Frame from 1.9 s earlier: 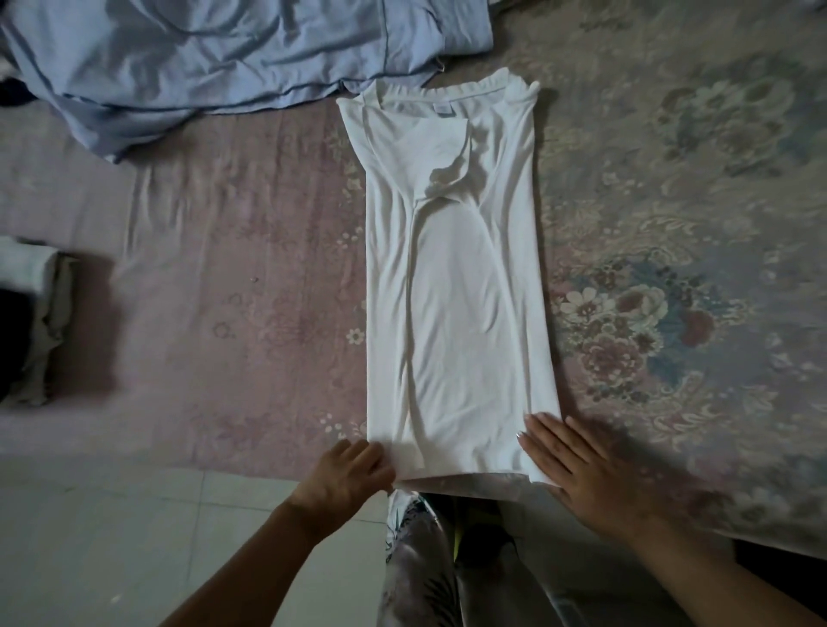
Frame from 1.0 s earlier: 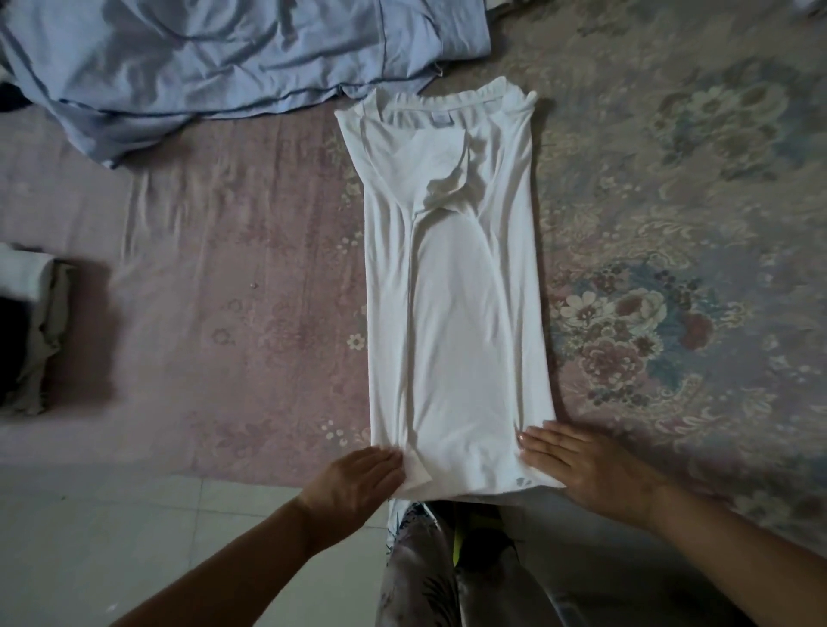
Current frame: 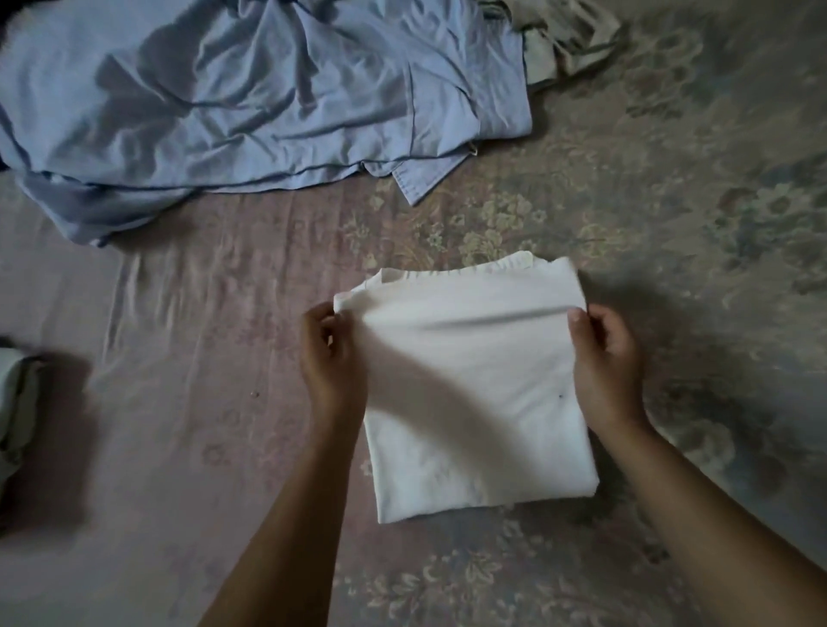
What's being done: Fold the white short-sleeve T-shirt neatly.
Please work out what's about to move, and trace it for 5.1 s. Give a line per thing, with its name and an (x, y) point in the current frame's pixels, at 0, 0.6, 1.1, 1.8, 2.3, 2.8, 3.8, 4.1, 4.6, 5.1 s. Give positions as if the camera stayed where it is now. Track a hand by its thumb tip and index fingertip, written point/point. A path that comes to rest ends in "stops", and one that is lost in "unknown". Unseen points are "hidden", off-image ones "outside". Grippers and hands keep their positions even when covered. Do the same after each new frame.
white short-sleeve T-shirt: (472, 385) (469, 377) (469, 377) (469, 377) (475, 423) (461, 377) (459, 391) (459, 391) (498, 395) (534, 376)
left hand: (341, 318)/(344, 316) (420, 330)/(404, 296) (504, 411)/(506, 370) (422, 489)/(439, 435) (403, 506)/(421, 493) (343, 390)/(355, 399) (445, 406)/(433, 361) (412, 386)/(373, 347) (442, 367)/(422, 349) (536, 392)/(520, 353)
right hand: (570, 313)/(568, 318) (565, 329)/(566, 323) (540, 389)/(541, 382) (537, 471)/(519, 414) (587, 493)/(556, 491) (577, 347)/(570, 359) (476, 397)/(477, 352) (476, 406)/(487, 360) (547, 412)/(535, 388) (562, 391)/(568, 373)

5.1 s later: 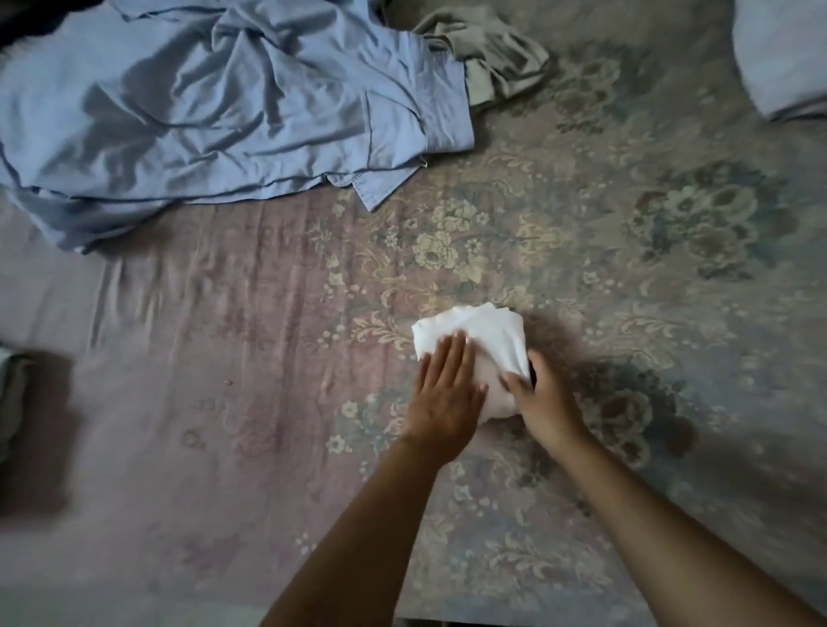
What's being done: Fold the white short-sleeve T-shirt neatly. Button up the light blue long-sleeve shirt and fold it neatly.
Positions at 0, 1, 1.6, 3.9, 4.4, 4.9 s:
white short-sleeve T-shirt: (478, 357) (477, 363) (307, 456) hidden (97, 445) (97, 445)
light blue long-sleeve shirt: (233, 109) (233, 109) (233, 109) (233, 109) (171, 91) outside
left hand: (472, 365)/(463, 336) (453, 375)/(478, 339) (276, 524)/(283, 478) unknown
right hand: (501, 369)/(508, 353) (485, 432)/(493, 353) (334, 512)/(302, 458) unknown

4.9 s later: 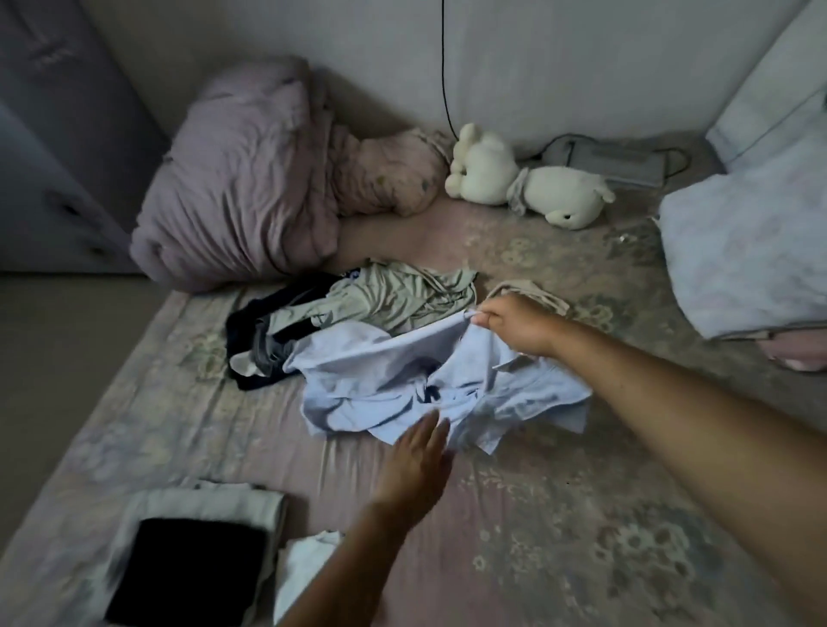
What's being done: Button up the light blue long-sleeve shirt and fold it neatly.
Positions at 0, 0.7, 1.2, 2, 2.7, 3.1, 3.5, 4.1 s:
light blue long-sleeve shirt: (433, 385) (577, 394) (597, 380) (576, 383) (611, 310) (575, 378) (673, 453) (719, 377)
left hand: (452, 435)/(444, 410) (642, 308)/(588, 223) (672, 6)/(633, 51) outside outside outside outside outside
right hand: (471, 314)/(492, 328) (556, 144)/(560, 169) outside/(682, 67) outside outside outside outside outside

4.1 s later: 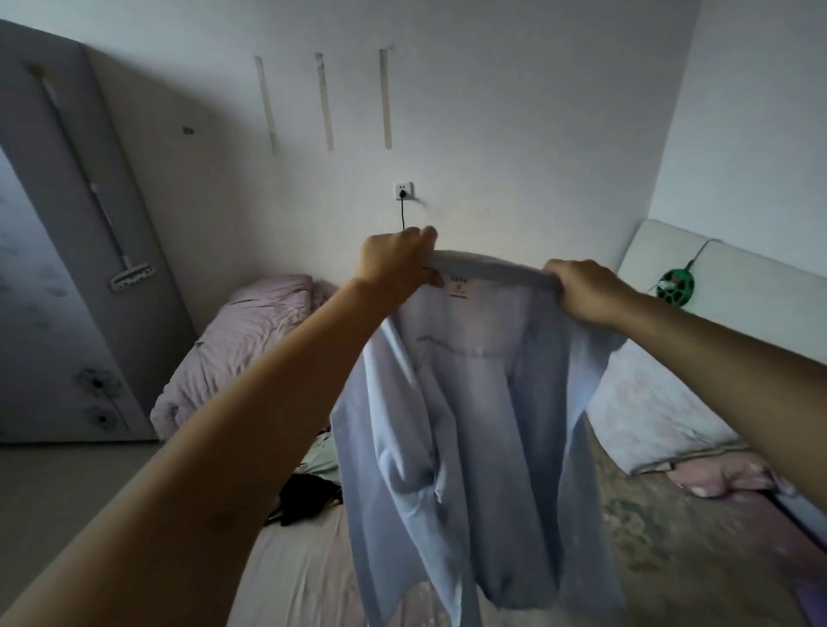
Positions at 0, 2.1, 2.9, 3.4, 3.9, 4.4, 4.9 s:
light blue long-sleeve shirt: (476, 433) (555, 458) (511, 478) outside (527, 622) (494, 579) (484, 585)
left hand: (447, 275)/(423, 245) (448, 256)/(440, 250) (411, 212)/(396, 200) (422, 377)/(365, 355) (436, 412)/(425, 418) (443, 482)/(430, 480) (450, 522)/(440, 517)
right hand: (562, 290)/(544, 287) (618, 256)/(622, 252) (649, 224)/(637, 215) unknown

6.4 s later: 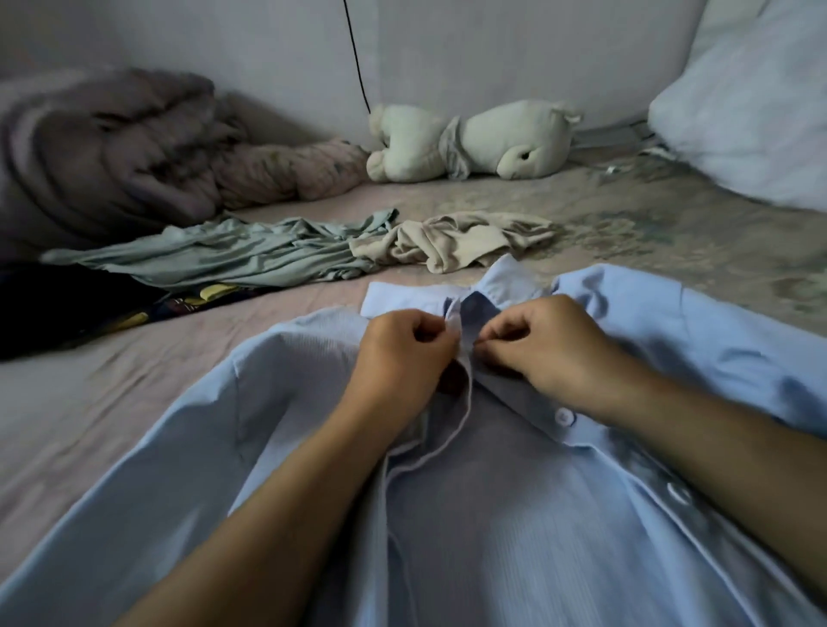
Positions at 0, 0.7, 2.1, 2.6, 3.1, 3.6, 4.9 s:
left hand: (459, 315)/(458, 342) (462, 322)/(464, 338) (469, 340)/(474, 351) (490, 354)/(474, 357) (487, 349)/(467, 352) (476, 348)/(472, 351) (463, 318)/(473, 330)
right hand: (475, 346)/(476, 354) (466, 346)/(469, 359) (470, 352)/(492, 330) (489, 345)/(487, 333) (497, 331)/(485, 336) (494, 337)/(481, 341) (479, 330)/(484, 323)

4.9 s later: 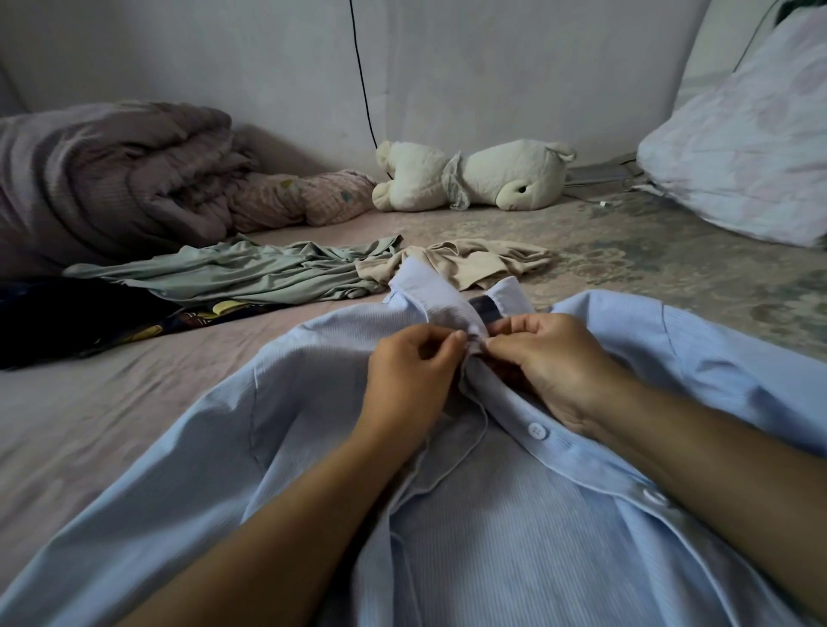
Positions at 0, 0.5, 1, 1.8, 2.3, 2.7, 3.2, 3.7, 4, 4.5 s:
light blue long-sleeve shirt: (476, 489) (475, 489) (477, 488) (476, 490) (476, 489) (477, 493) (477, 493) (477, 503) (488, 543) (496, 553)
left hand: (463, 334)/(472, 345) (468, 338)/(468, 353) (466, 344)/(464, 357) (467, 352)/(466, 360) (463, 332)/(471, 357) (475, 360)/(473, 361) (472, 333)/(469, 336) (473, 380)/(462, 391) (482, 442)/(441, 452) (469, 400)/(447, 428)
right hand: (477, 345)/(482, 339) (468, 346)/(483, 333) (469, 347)/(485, 338) (475, 350)/(482, 337) (477, 338)/(484, 323) (476, 344)/(496, 330) (482, 327)/(494, 311) (465, 365)/(464, 352) (524, 426)/(529, 429) (520, 427)/(542, 418)

